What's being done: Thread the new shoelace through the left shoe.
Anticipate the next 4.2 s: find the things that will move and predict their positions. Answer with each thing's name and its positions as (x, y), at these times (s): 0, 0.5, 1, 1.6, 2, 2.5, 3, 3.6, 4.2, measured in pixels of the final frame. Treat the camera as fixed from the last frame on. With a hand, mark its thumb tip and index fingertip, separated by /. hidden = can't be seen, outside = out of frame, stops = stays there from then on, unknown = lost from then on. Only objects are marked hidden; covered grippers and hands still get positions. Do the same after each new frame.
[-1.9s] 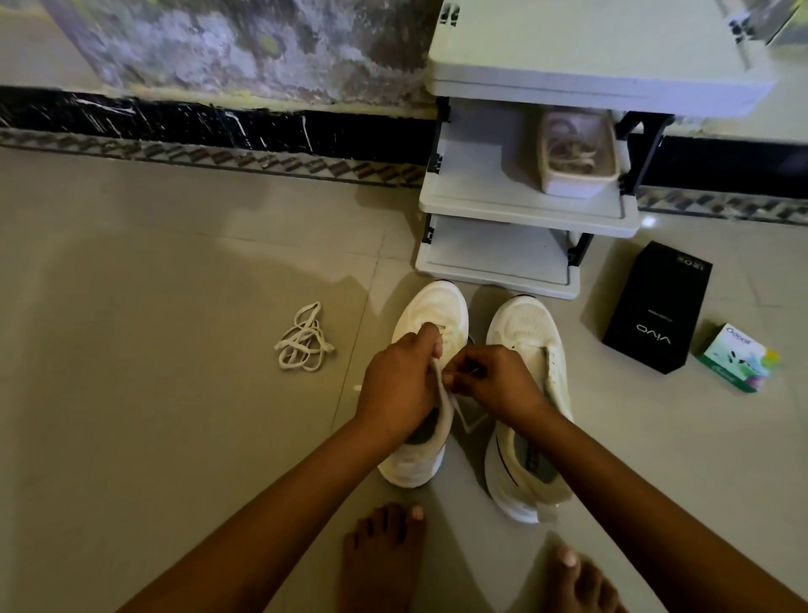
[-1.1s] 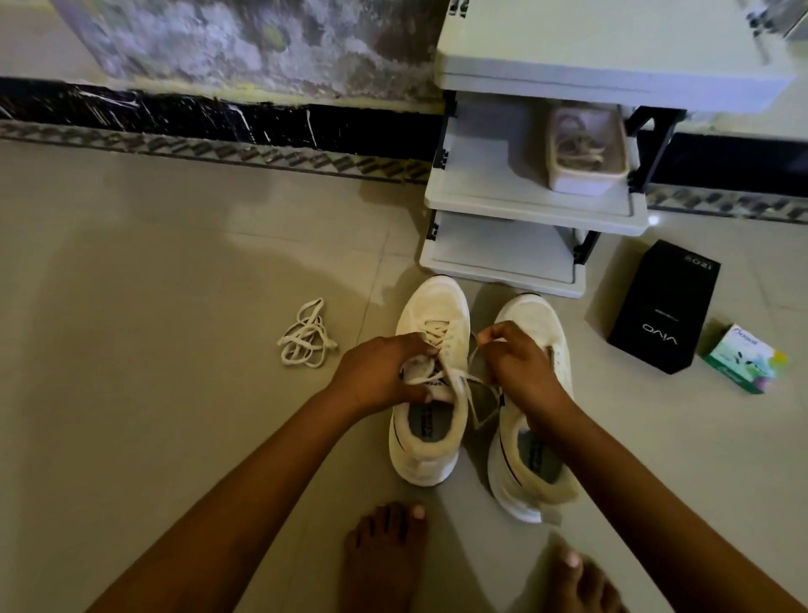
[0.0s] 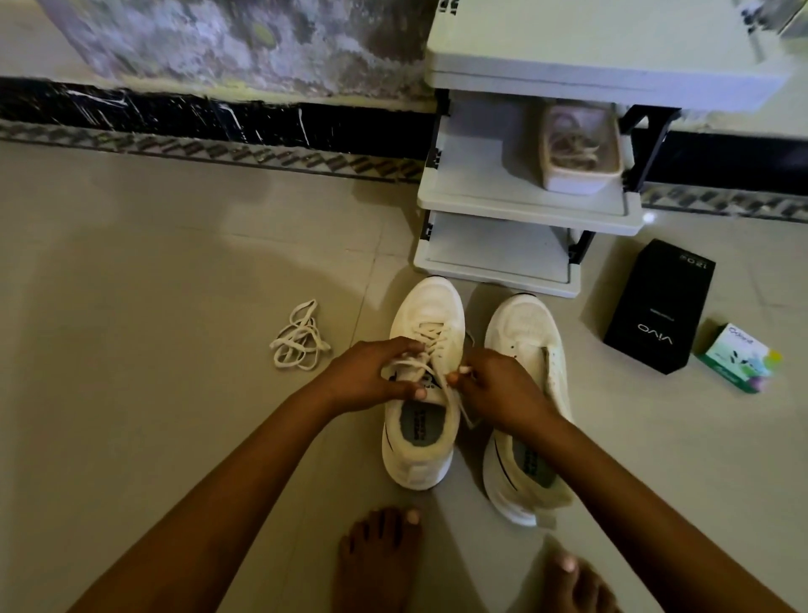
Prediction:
white shoelace: (437, 369) (445, 371) (446, 377) (440, 365) (456, 349) (447, 334) (429, 351) (424, 353) (411, 366)
left hand: (424, 390)/(426, 341) (424, 389)/(423, 340) (426, 388)/(425, 339) (426, 388)/(426, 340) (412, 356)/(413, 337) (412, 324)/(418, 355) (394, 337)/(408, 327) (420, 354)/(419, 336) (405, 374)/(410, 366)
right hand: (446, 369)/(455, 371) (451, 362)/(459, 372) (460, 373)/(473, 372) (451, 350)/(461, 354) (463, 288)/(443, 282) (471, 269)/(456, 273) (452, 360)/(440, 353) (424, 362)/(418, 357) (412, 371)/(417, 374)

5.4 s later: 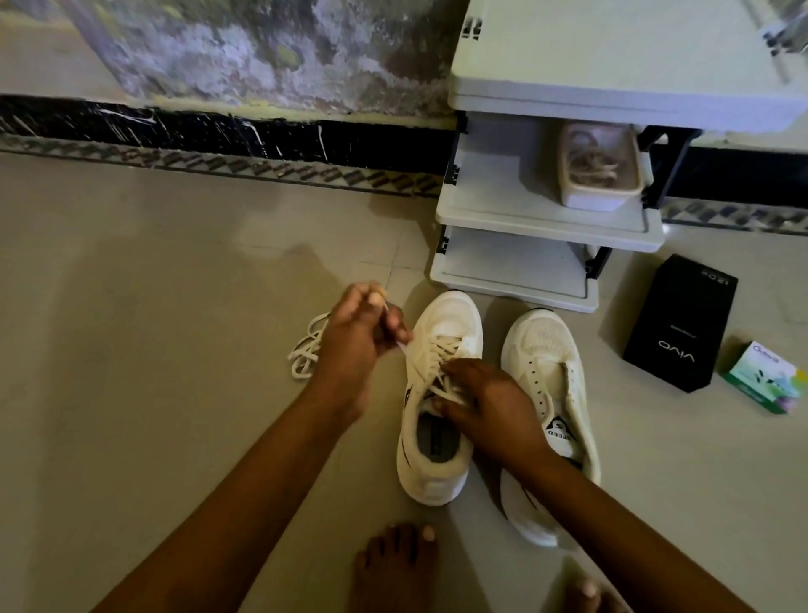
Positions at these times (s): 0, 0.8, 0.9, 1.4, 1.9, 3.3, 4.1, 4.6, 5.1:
white shoelace: (424, 372) (438, 373) (439, 376) (439, 374) (420, 377) (446, 367) (454, 362) (453, 368) (449, 375)
left hand: (377, 296)/(392, 300) (433, 357)/(425, 363) (433, 380)/(422, 388) (425, 355)/(418, 336) (414, 335)/(408, 355) (436, 367)/(441, 370) (459, 384)/(457, 385) (450, 426)/(456, 363) (448, 419)/(456, 362)
right hand: (432, 401)/(439, 360) (434, 401)/(441, 359) (434, 401)/(441, 361) (434, 402)/(440, 360) (437, 399)/(443, 358) (456, 394)/(464, 403) (464, 404)/(457, 391) (479, 377)/(475, 376) (463, 392)/(467, 391)

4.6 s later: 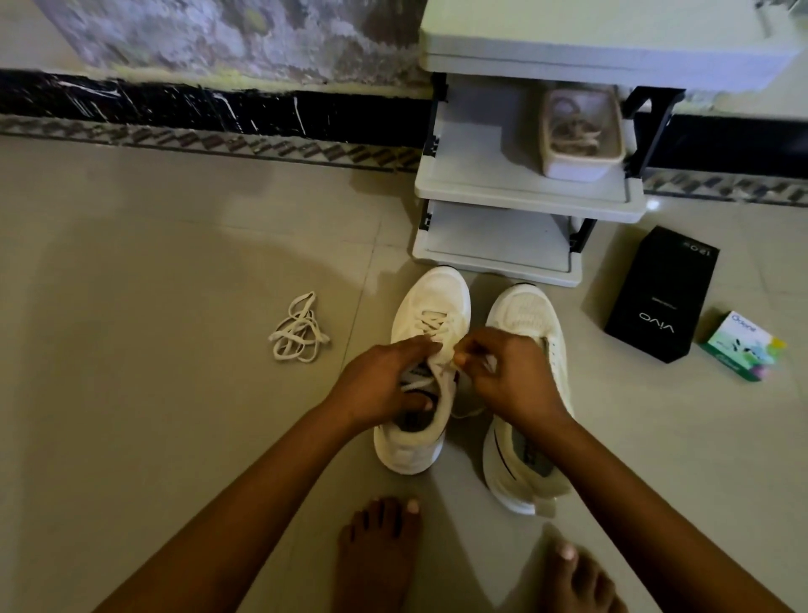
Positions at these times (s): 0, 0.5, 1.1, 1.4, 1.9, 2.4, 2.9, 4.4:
white shoelace: (433, 344) (430, 351) (454, 373) (433, 353) (427, 361) (448, 350) (434, 321) (409, 367)
left hand: (432, 402)/(438, 339) (429, 395)/(438, 339) (434, 382)/(435, 339) (430, 369)/(430, 339) (409, 380)/(389, 350) (415, 359)/(411, 359) (394, 481)/(407, 532) (401, 381)/(401, 366)
right hand: (459, 352)/(455, 352) (444, 368)/(448, 367) (471, 335)/(473, 341) (438, 371)/(440, 386) (436, 363)/(440, 352) (460, 277)/(439, 269) (466, 278)/(455, 264) (410, 391)/(428, 395)

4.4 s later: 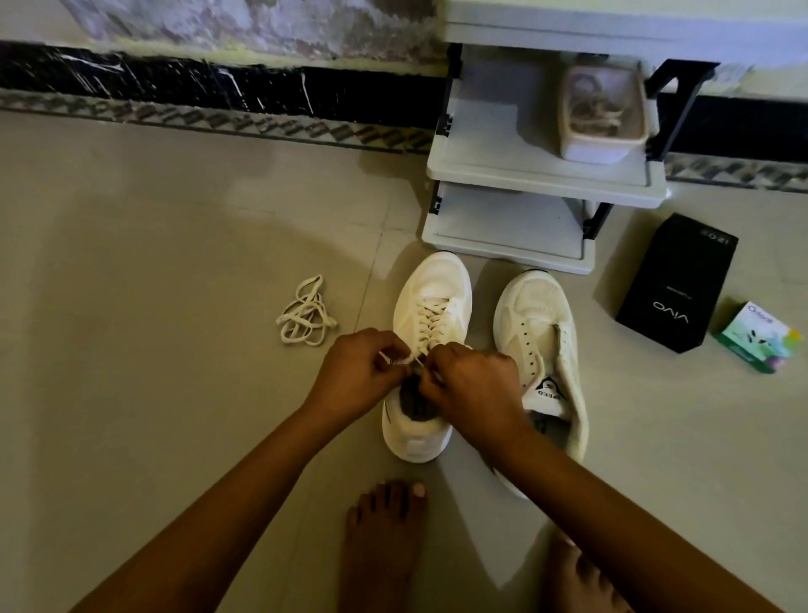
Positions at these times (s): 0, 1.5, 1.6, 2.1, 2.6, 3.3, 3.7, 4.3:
white shoelace: (418, 351) (419, 340) (426, 325) (431, 324) (406, 337) (392, 328) (428, 343) (421, 349)
left hand: (409, 366)/(410, 351) (402, 358)/(412, 352) (396, 353)/(411, 350) (404, 353)/(414, 348) (360, 257)/(370, 265) (345, 327)/(358, 337) (416, 337)/(403, 341) (420, 359)/(415, 337)
right hand: (419, 375)/(437, 380) (421, 375)/(436, 371) (423, 375)/(437, 370) (421, 375)/(433, 368) (419, 367)/(439, 342) (424, 379)/(433, 313) (424, 379)/(433, 314) (437, 371)/(451, 366)

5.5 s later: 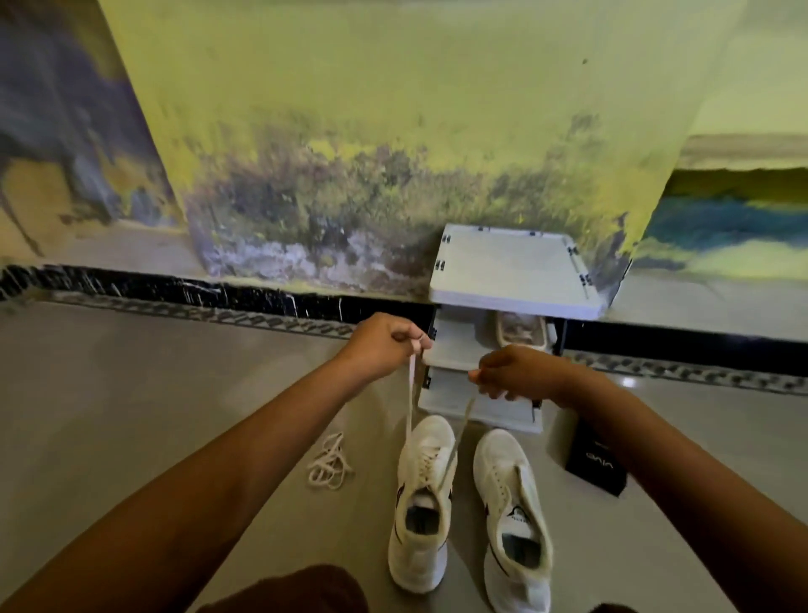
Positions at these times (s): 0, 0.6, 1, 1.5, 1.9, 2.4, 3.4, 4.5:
white shoelace: (424, 442) (432, 425) (433, 423) (434, 419) (430, 428) (425, 445) (427, 452) (423, 434)
left hand: (418, 343)/(428, 342) (430, 339)/(432, 336) (435, 337)/(437, 331) (439, 335)/(441, 329) (422, 340)/(430, 342) (417, 411)/(426, 405) (419, 427)/(418, 422) (413, 400)/(420, 400)
right hand: (466, 374)/(482, 392) (461, 348)/(456, 339) (450, 344)/(448, 335) (444, 340)/(451, 337) (448, 353)/(446, 352) (432, 417)/(426, 416) (430, 428)/(432, 433) (452, 409)/(447, 413)

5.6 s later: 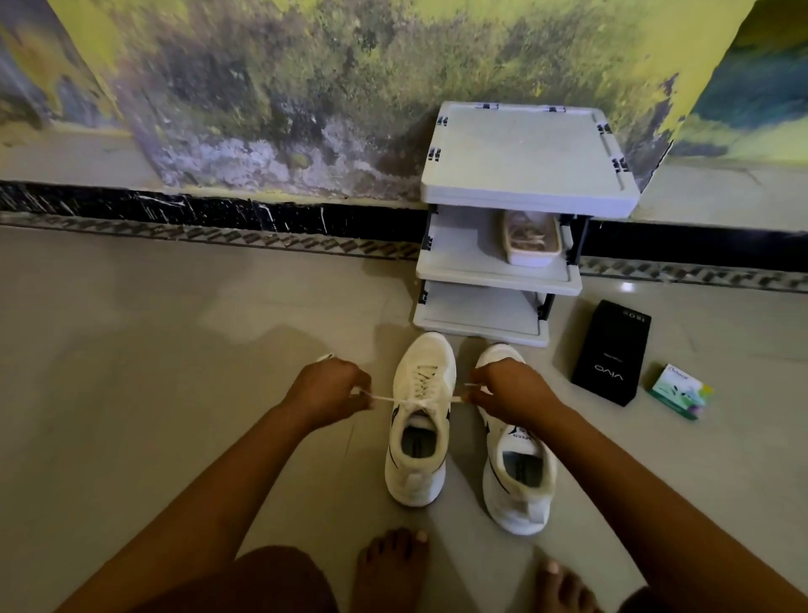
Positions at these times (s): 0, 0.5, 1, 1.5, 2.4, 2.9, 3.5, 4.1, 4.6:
left hand: (377, 395)/(369, 390) (389, 413)/(387, 387) (394, 399)/(396, 401) (387, 410)/(392, 422) (413, 391)/(426, 371) (423, 396)/(435, 388) (418, 387)/(414, 384) (437, 422)/(438, 414) (429, 392)/(430, 390)
right hand: (462, 387)/(469, 386) (457, 404)/(451, 374) (441, 409)/(439, 397) (449, 408)/(448, 408) (434, 390)/(427, 385) (428, 388)/(427, 384) (424, 404)/(432, 403) (432, 389)/(439, 390) (436, 393)/(442, 397)

